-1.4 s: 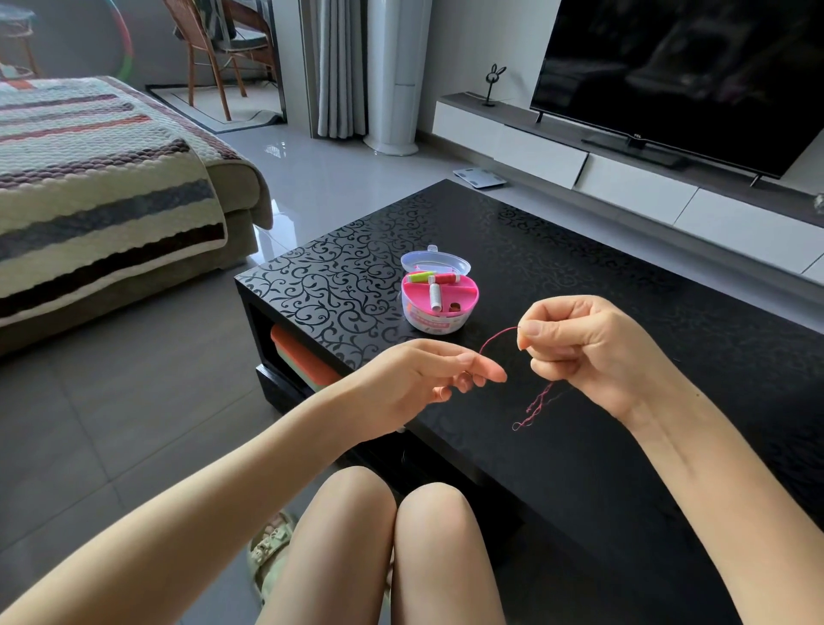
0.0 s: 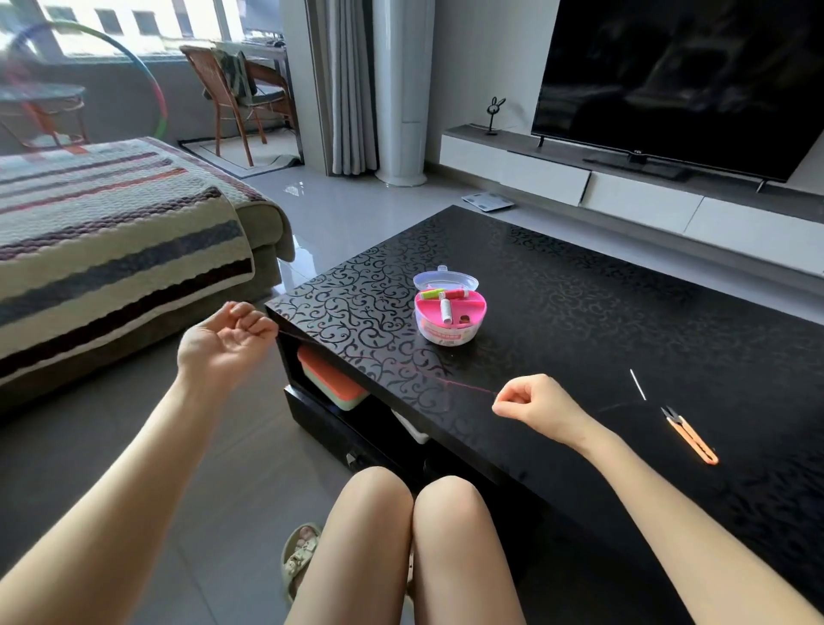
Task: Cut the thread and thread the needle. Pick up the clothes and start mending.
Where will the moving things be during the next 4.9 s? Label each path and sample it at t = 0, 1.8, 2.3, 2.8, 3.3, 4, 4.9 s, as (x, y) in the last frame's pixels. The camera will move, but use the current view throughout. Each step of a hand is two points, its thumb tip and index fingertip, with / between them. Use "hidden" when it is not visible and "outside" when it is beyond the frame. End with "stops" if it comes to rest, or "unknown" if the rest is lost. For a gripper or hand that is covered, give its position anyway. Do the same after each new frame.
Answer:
sewing needle with red thread: (466, 385) (416, 331) (394, 304) (368, 311) (253, 312) (276, 320) (12, 332)
left hand: (247, 307)/(230, 308) (312, 325)/(321, 328) (391, 297)/(382, 319) (262, 295)/(249, 313) (160, 320)/(147, 344) (182, 360)/(170, 379) outside
right hand: (493, 409)/(495, 414) (408, 314)/(423, 328) (389, 304)/(407, 323) (452, 323)/(468, 342) (474, 290)/(465, 290) (457, 203)/(457, 221) (13, 325)/outside

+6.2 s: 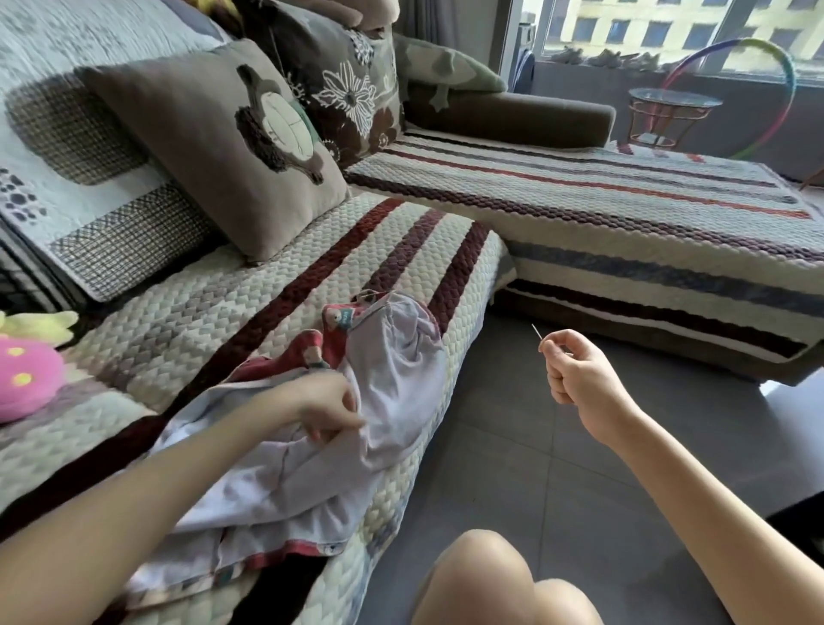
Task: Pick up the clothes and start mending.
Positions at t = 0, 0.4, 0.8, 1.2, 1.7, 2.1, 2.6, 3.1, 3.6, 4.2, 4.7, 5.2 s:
sewing needle with red thread: (538, 334) (435, 403) (434, 417) (641, 290) outside hidden hidden hidden hidden hidden hidden hidden
red patterned garment with white lining: (315, 445) (294, 454) (301, 449) (401, 421) outside outside outside outside outside outside outside outside
left hand: (357, 422)/(338, 435) (251, 487)/(249, 460) (275, 454)/(278, 467) (408, 283)/(415, 263) unknown
right hand: (547, 345)/(540, 352) (435, 404)/(433, 417) (435, 418)/(430, 431) (644, 307)/(647, 319) outside outside outside outside outside outside outside outside

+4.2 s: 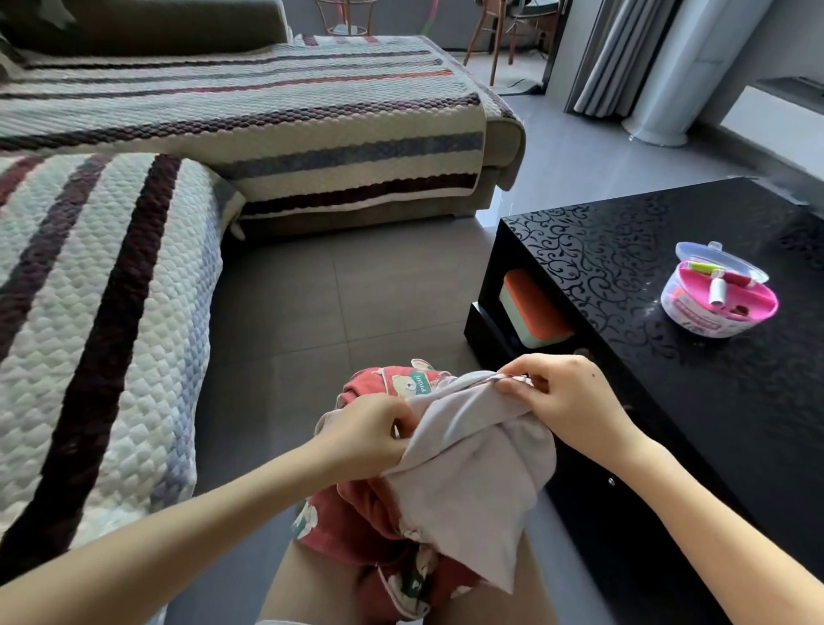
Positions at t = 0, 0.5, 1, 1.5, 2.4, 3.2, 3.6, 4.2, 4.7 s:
red patterned garment with white lining: (431, 483) (428, 473) (438, 487) (426, 450) (621, 428) (427, 527) (429, 508) (432, 511) (435, 519)
left hand: (424, 432)/(403, 445) (395, 327)/(390, 341) (440, 435)/(406, 435) (392, 295)/(392, 303) unknown
right hand: (494, 377)/(496, 382) (506, 409)/(511, 406) (510, 392)/(506, 391) (513, 338)/(519, 353) unknown

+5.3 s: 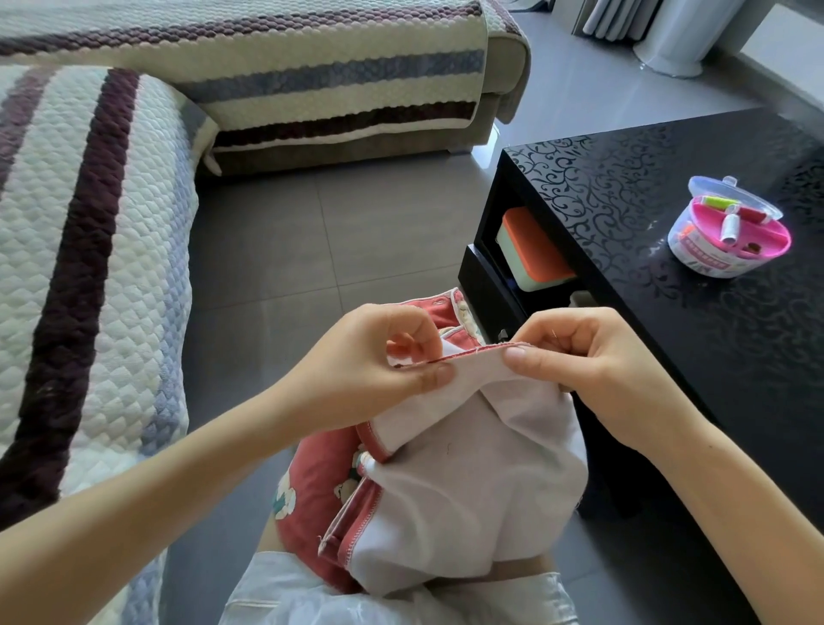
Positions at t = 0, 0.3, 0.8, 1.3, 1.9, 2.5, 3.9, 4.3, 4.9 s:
sewing needle with red thread: hidden hidden hidden (550, 346) (523, 353) (507, 347) (513, 356) (515, 354) (517, 339)
red patterned garment with white lining: (435, 461) (436, 459) (442, 461) (445, 462) (441, 454) (441, 451) stops
left hand: (454, 375)/(437, 371) (474, 380)/(475, 355) (499, 337)/(494, 355) (503, 356)/(509, 365) (498, 344)/(507, 355) (496, 346)/(510, 350) (496, 353)/(510, 366) (499, 347)/(509, 358) (503, 338)/(507, 347)
right hand: (503, 358)/(506, 372) (505, 350)/(499, 365) (515, 352)/(498, 366) (517, 357)/(501, 370) (538, 365)/(533, 378) (532, 363)/(527, 379) (529, 360)/(513, 368) (525, 363)/(508, 371) (527, 351)/(520, 360)

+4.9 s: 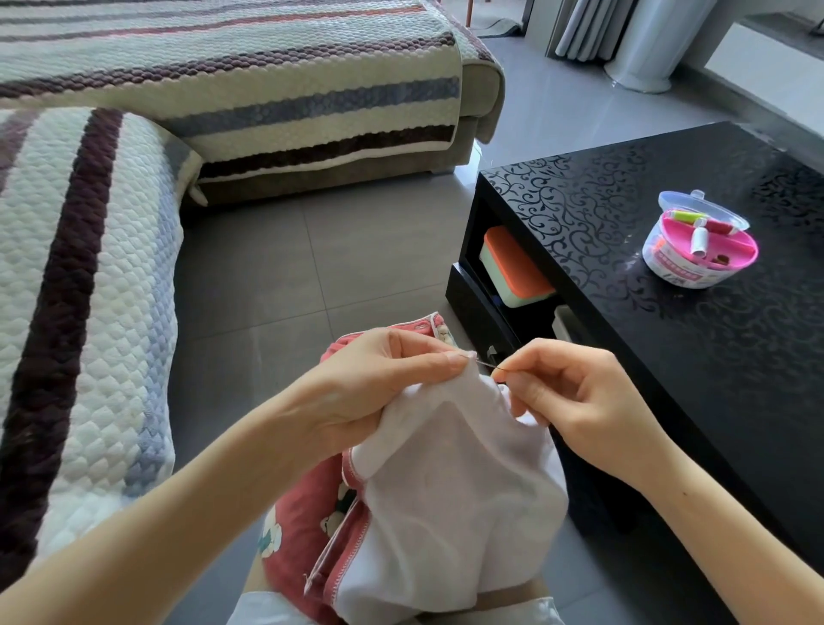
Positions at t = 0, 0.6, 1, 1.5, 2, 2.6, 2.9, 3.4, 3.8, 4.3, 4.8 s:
sewing needle with red thread: (489, 366) (480, 358) (472, 356) (517, 236) (548, 272) (461, 367) (519, 304) (494, 357) (454, 370) (464, 306) (444, 400)
red patterned garment with white lining: (418, 479) (417, 495) (420, 495) (416, 490) (414, 491) (420, 493) (413, 495) stops
left hand: (472, 368)/(477, 376) (476, 361)/(485, 377) (488, 360)/(486, 377) (468, 375)/(472, 382) (461, 399)/(465, 408) (460, 395)/(463, 402) (465, 409)/(455, 416) (445, 394)/(451, 403) (448, 393)/(454, 405) (448, 400)/(457, 414) (415, 395)/(436, 404)
right hand: (499, 378)/(492, 387) (479, 369)/(475, 371) (477, 337)/(472, 350) (499, 249)/(500, 259) (564, 175)/(559, 180) (452, 364)/(460, 370) (544, 276)/(539, 280) (475, 309)/(462, 304) (444, 372)/(457, 375) (464, 302)/(464, 302) (435, 413)/(446, 422)

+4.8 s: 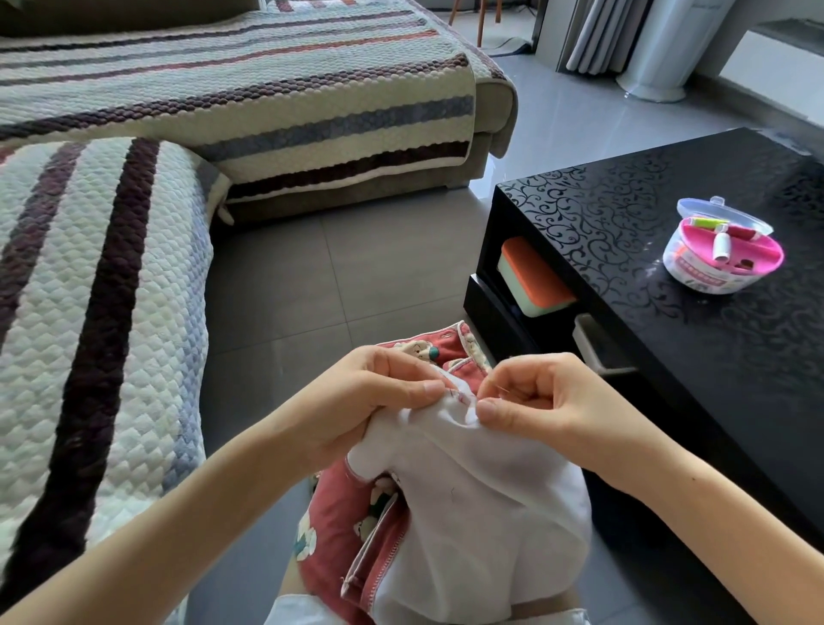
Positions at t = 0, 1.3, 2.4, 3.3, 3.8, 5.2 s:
sewing needle with red thread: (474, 401) (483, 389) (486, 401) (495, 397) (495, 397) (490, 383)
left hand: (447, 395)/(467, 404) (464, 396)/(464, 402) (460, 403)/(469, 404) (473, 402)/(478, 413) (478, 400)/(492, 407) (515, 402)/(507, 404)
right hand: (466, 413)/(477, 421) (512, 407)/(498, 417) (519, 415)/(533, 435) (521, 411)/(506, 427) (516, 405)/(505, 414) (494, 383)/(479, 374)

